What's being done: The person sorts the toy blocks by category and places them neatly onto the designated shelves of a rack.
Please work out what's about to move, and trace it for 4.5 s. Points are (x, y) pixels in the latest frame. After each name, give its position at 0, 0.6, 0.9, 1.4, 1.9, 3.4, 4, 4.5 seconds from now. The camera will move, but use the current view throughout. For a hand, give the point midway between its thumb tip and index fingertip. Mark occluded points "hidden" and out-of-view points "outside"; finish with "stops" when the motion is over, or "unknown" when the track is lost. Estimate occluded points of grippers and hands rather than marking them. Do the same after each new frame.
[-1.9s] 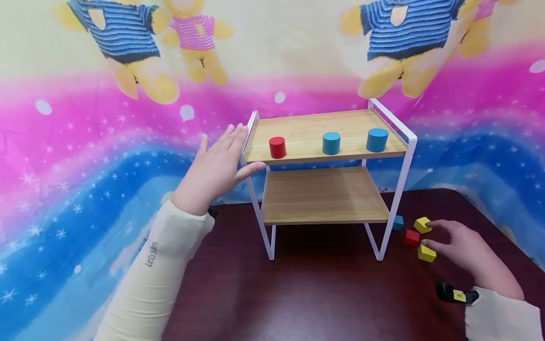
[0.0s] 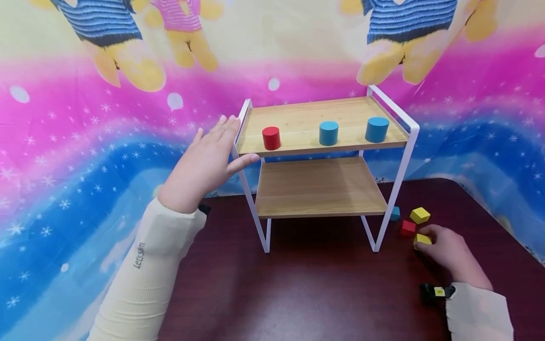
yellow wooden cube: (422, 242) (422, 241) (423, 240) (424, 241) (424, 240) (430, 227) (433, 221) (430, 219)
right hand: (423, 240) (422, 240) (423, 240) (424, 241) (427, 240) (428, 227) (430, 220) (425, 217)

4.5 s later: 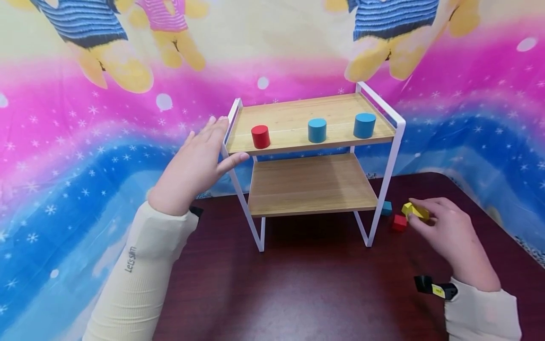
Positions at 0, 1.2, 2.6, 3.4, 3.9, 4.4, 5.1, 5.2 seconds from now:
yellow wooden cube: (419, 213) (402, 214) (379, 217) (362, 209) (345, 202) (331, 200) (311, 197) (309, 196)
right hand: (414, 211) (402, 211) (376, 217) (360, 208) (342, 201) (329, 200) (308, 197) (306, 196)

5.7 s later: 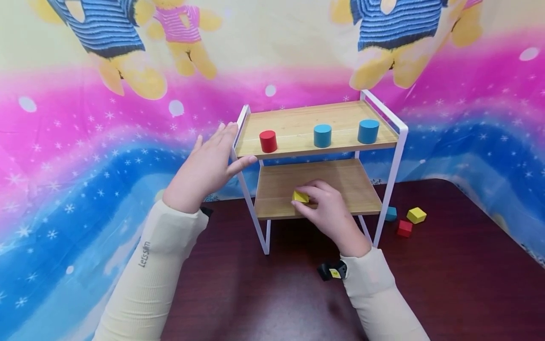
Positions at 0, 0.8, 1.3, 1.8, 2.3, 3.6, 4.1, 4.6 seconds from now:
yellow wooden cube: (301, 198) (282, 199) (274, 200) (268, 202) (264, 203) stops
right hand: (296, 198) (277, 200) (268, 200) (261, 203) (257, 205) (260, 207) (264, 205) (272, 204)

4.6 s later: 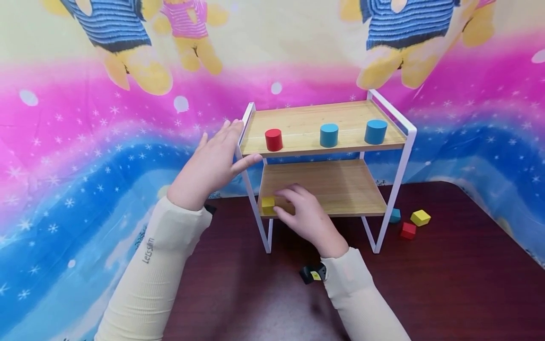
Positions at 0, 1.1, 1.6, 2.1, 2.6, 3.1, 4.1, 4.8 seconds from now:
right hand: (276, 203) (304, 214) (318, 218) (334, 216) (351, 211) (371, 204) (416, 193) (421, 197)

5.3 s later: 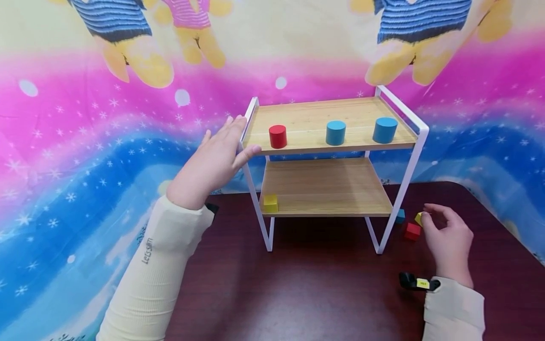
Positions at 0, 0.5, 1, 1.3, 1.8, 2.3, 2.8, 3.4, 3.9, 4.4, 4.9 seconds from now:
red wooden cube: (412, 232) (412, 232) (412, 232) (412, 232) (414, 230) (414, 230) (415, 230) (415, 229) (416, 228) (418, 227) (421, 223)
right hand: (431, 208) (428, 217) (427, 222) (425, 225) (422, 227) (421, 227) (421, 227) (421, 226) (421, 225) (422, 223) (425, 221)

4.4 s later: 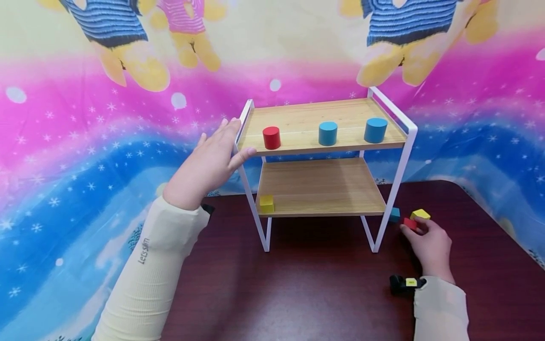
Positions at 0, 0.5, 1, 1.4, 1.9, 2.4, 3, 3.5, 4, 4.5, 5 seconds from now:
red wooden cube: (410, 224) (413, 221) (415, 217) (417, 213) (418, 211) (418, 209) (416, 207) (416, 205) (411, 205) (407, 205) (402, 206)
right hand: (416, 222) (419, 219) (420, 215) (422, 211) (422, 208) (421, 207) (419, 204) (419, 203) (414, 202) (409, 203) (403, 204)

